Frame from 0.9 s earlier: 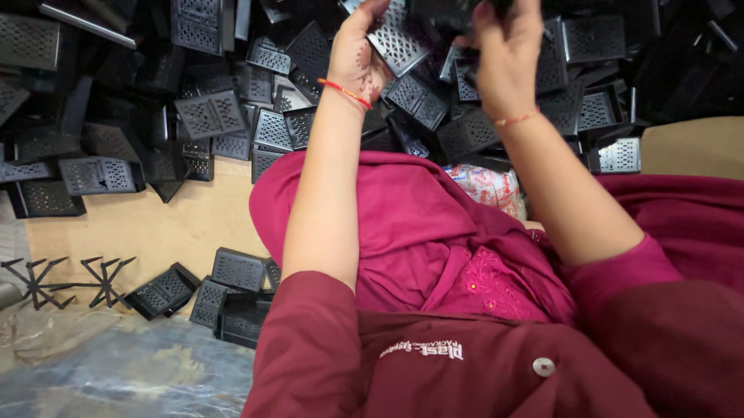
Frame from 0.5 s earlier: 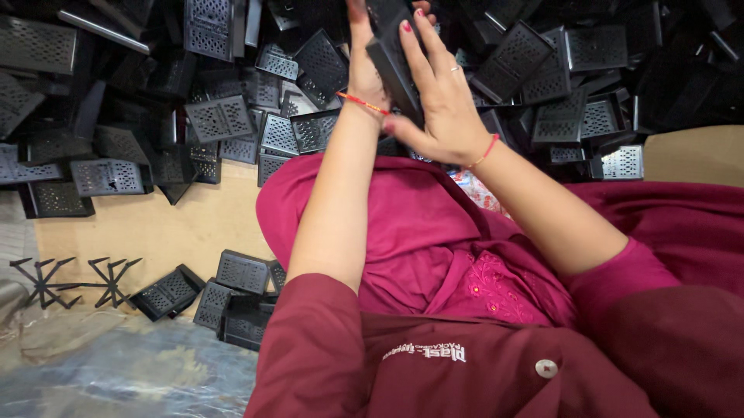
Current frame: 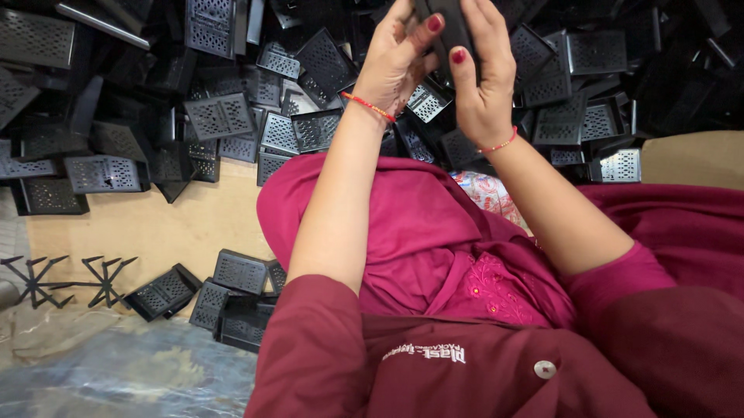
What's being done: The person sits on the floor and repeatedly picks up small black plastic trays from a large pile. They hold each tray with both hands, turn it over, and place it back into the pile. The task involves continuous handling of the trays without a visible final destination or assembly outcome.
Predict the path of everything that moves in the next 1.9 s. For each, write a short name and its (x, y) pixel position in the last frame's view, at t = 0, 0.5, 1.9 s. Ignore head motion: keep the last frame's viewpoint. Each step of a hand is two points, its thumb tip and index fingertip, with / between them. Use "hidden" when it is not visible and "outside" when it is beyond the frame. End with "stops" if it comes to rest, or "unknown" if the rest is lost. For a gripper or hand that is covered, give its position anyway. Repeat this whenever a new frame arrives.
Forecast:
black perforated plastic tray: (448, 29) (440, 23) (428, 44)
left hand: (435, 22)/outside (443, 32)/outside (369, 3)/(389, 17)
right hand: (458, 47)/outside (461, 44)/(460, 3) (473, 30)/(474, 21)

